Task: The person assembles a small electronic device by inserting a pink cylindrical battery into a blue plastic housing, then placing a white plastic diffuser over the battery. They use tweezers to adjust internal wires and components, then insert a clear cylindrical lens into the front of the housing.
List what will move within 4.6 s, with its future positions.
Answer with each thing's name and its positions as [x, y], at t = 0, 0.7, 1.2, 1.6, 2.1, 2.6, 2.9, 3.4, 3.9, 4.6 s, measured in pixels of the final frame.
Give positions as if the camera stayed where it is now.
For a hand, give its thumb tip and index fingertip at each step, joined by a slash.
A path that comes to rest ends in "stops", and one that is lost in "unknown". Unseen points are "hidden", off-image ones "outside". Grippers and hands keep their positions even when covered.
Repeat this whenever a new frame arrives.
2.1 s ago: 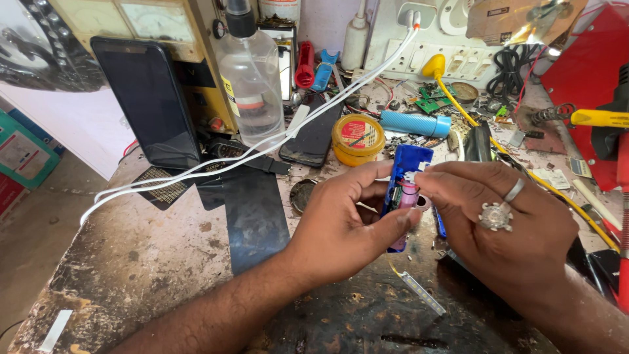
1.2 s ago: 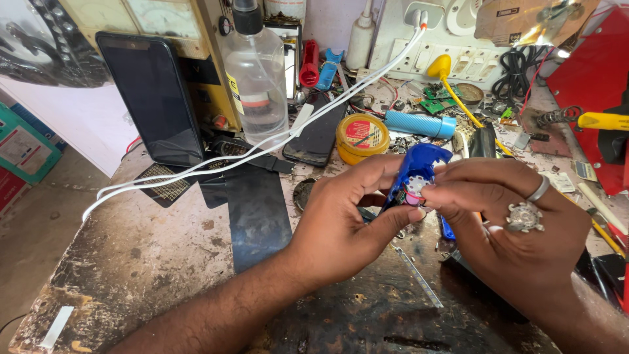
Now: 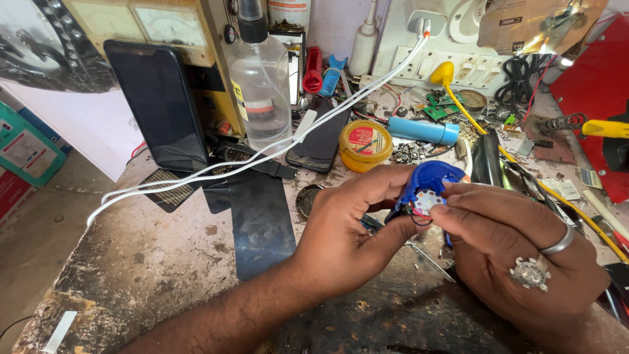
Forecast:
blue plastic housing with pink battery: [425, 193] [424, 193] [424, 199] [422, 201] [422, 202] [422, 198] [405, 184] [404, 193] [406, 194] [413, 198]
narrow white LED strip: [431, 262] [433, 259] [422, 244] [421, 243] [421, 244] [423, 242] [416, 228] hidden hidden hidden
left hand: [420, 224]/[424, 172] [419, 225]/[424, 172] [413, 220]/[418, 178] [408, 219]/[417, 183] [407, 223]/[419, 186] [413, 225]/[417, 176] [411, 208]/[405, 163] [402, 207]/[397, 167] [402, 210]/[399, 169] [405, 212]/[405, 174]
right hand: [455, 213]/[441, 208] [455, 218]/[440, 210] [449, 219]/[442, 216] [458, 223]/[441, 219] [461, 231]/[443, 222] [457, 225]/[442, 215] [429, 225]/[448, 189] [410, 224]/[433, 195] [417, 223]/[438, 202] [417, 221]/[445, 202]

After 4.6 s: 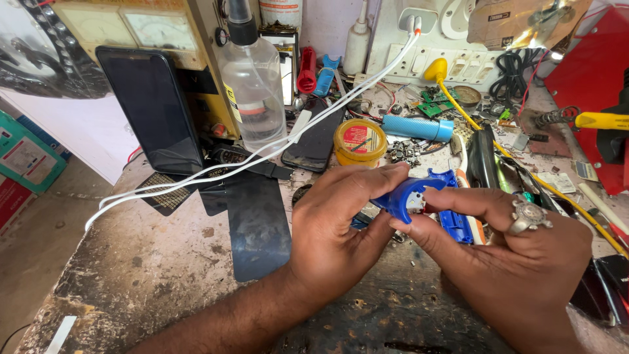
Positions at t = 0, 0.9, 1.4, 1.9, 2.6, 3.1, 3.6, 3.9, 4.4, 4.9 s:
blue plastic housing with pink battery: [405, 198] [407, 188] [401, 183] [405, 182] [394, 204] [394, 205] [395, 210] [391, 216] stops
narrow white LED strip: hidden hidden hidden [422, 230] [394, 324] [392, 329] [399, 329] stops
left hand: [398, 212]/[396, 173] [409, 211]/[401, 172] [403, 207]/[399, 168] [412, 212]/[409, 164] [407, 233]/[413, 205] [411, 231]/[407, 189] [409, 233]/[399, 187] [385, 194]/[392, 190] [392, 201]/[391, 186] [392, 200]/[399, 192]
right hand: [410, 221]/[438, 201] [435, 207]/[434, 190] [424, 220]/[431, 179] [426, 196]/[427, 173] [413, 225]/[403, 194] [413, 212]/[422, 199] [418, 208]/[417, 203] [408, 208]/[410, 195] [419, 205]/[416, 195] [419, 206]/[413, 188]

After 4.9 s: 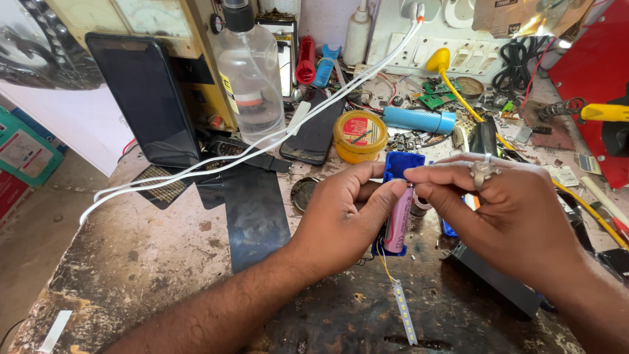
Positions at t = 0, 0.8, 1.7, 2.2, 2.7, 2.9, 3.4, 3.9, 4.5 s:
blue plastic housing with pink battery: [398, 204] [396, 206] [374, 167] [366, 179] [334, 150] [323, 139] [331, 147] [354, 164] [364, 171]
narrow white LED strip: [405, 313] [407, 315] [435, 209] [422, 197] [445, 137] [360, 125] hidden hidden [402, 172]
translucent white plastic diffuser: hidden hidden hidden [389, 182] [389, 182] [389, 182] [404, 135] [411, 169] [413, 171]
left hand: [399, 188]/[406, 180] [396, 185]/[406, 176] [393, 194]/[379, 147] [382, 199]/[371, 147] [366, 170]/[350, 139] [355, 156]/[336, 126] [361, 167]/[348, 134] [385, 192]/[374, 145] [392, 197]/[381, 157]
right hand: [425, 194]/[419, 177] [435, 199]/[403, 172] [403, 225]/[404, 205] [421, 208]/[415, 206] [424, 148]/[429, 128] [395, 167]/[397, 154] [418, 157]/[415, 130] [404, 196]/[407, 125] [411, 192]/[412, 128]

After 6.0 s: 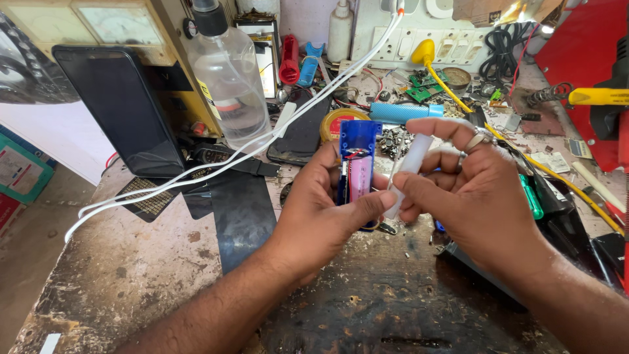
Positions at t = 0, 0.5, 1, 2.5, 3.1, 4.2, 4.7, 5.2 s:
blue plastic housing with pink battery: [358, 175] [360, 169] [362, 170] [362, 173] [367, 173] [365, 169] [363, 168] [378, 173]
narrow white LED strip: hidden hidden [396, 168] [396, 181] [400, 174] [404, 175] [406, 173] [423, 201]
translucent white plastic diffuser: [408, 174] [402, 169] [396, 167] [397, 181] [401, 172] [406, 172] [408, 172] [423, 200]
left hand: [389, 198]/[373, 164] [390, 200]/[378, 158] [386, 197]/[369, 150] [385, 199]/[368, 147] [390, 216]/[371, 150] [385, 208]/[367, 130] [388, 214]/[374, 141] [390, 237]/[399, 158]
right hand: [403, 182]/[410, 132] [403, 179]/[400, 124] [393, 186]/[391, 132] [400, 170]/[392, 141] [403, 169]/[403, 132] [432, 149]/[422, 135] [440, 146]/[429, 128] [467, 185]/[455, 165]

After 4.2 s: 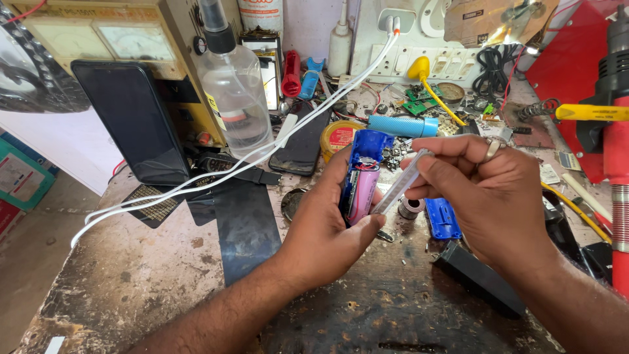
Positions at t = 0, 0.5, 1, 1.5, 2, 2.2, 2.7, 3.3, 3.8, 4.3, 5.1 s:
blue plastic housing with pink battery: [363, 180] [361, 179] [375, 184] [371, 195] [383, 213] [385, 215] [385, 211] [381, 199] [378, 200] [369, 195] [370, 194]
narrow white LED strip: [400, 186] [402, 185] [418, 211] [401, 216] [393, 233] [395, 233] [398, 225] [397, 207] [391, 210] hidden hidden
translucent white plastic diffuser: [401, 185] [403, 184] [419, 210] [402, 215] [393, 233] [395, 233] [398, 225] [397, 206] [391, 209] [378, 205] [377, 203]
left hand: [382, 218]/[365, 143] [385, 224]/[371, 154] [387, 247]/[395, 170] [370, 209]/[381, 170] [381, 233]/[392, 176] [384, 235]/[393, 178] [398, 247]/[397, 188] [401, 239]/[387, 173] [398, 234]/[382, 198] [388, 225]/[365, 186] [376, 223]/[360, 190]
right hand: [426, 161]/[417, 148] [434, 158]/[424, 141] [460, 196]/[448, 178] [440, 207]/[446, 215] [425, 226]/[422, 218] [427, 226]/[421, 217] [423, 226]/[414, 212] [424, 200]/[419, 182] [411, 199]/[409, 183] [395, 184]/[400, 174] [387, 188]/[389, 184]

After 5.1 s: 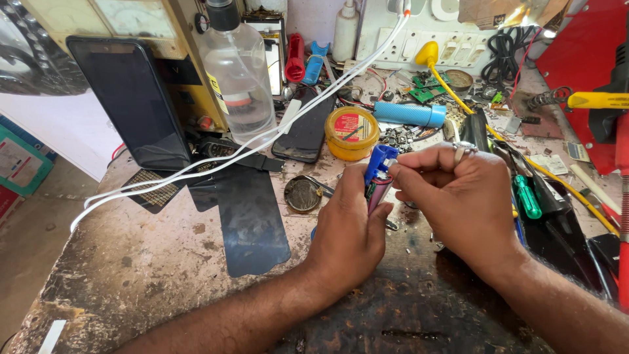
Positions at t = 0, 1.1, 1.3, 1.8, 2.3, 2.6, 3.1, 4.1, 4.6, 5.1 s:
blue plastic housing with pink battery: [379, 177] [383, 175] [385, 176] [383, 188] [345, 159] [346, 157] [350, 161] [388, 177] [391, 177] [396, 179]
translucent white plastic diffuser: [386, 186] [393, 173] [400, 169] [395, 194] [360, 155] [362, 156] [365, 159] [406, 172] [407, 174] [413, 173]
left hand: [385, 206]/[370, 173] [382, 203]/[367, 181] [393, 203]/[375, 166] [399, 199]/[399, 174] [359, 156]/[358, 146] [363, 155]/[359, 148] [366, 161]/[362, 141] [406, 199]/[390, 168] [395, 198]/[381, 167] [393, 200]/[381, 171]
right hand: [397, 171]/[399, 167] [407, 172]/[411, 160] [413, 170]/[418, 154] [407, 167]/[412, 152] [375, 199]/[364, 197] [380, 197]/[368, 202] [378, 202]/[368, 204] [416, 181]/[414, 164] [420, 180]/[417, 163] [417, 182]/[416, 152]

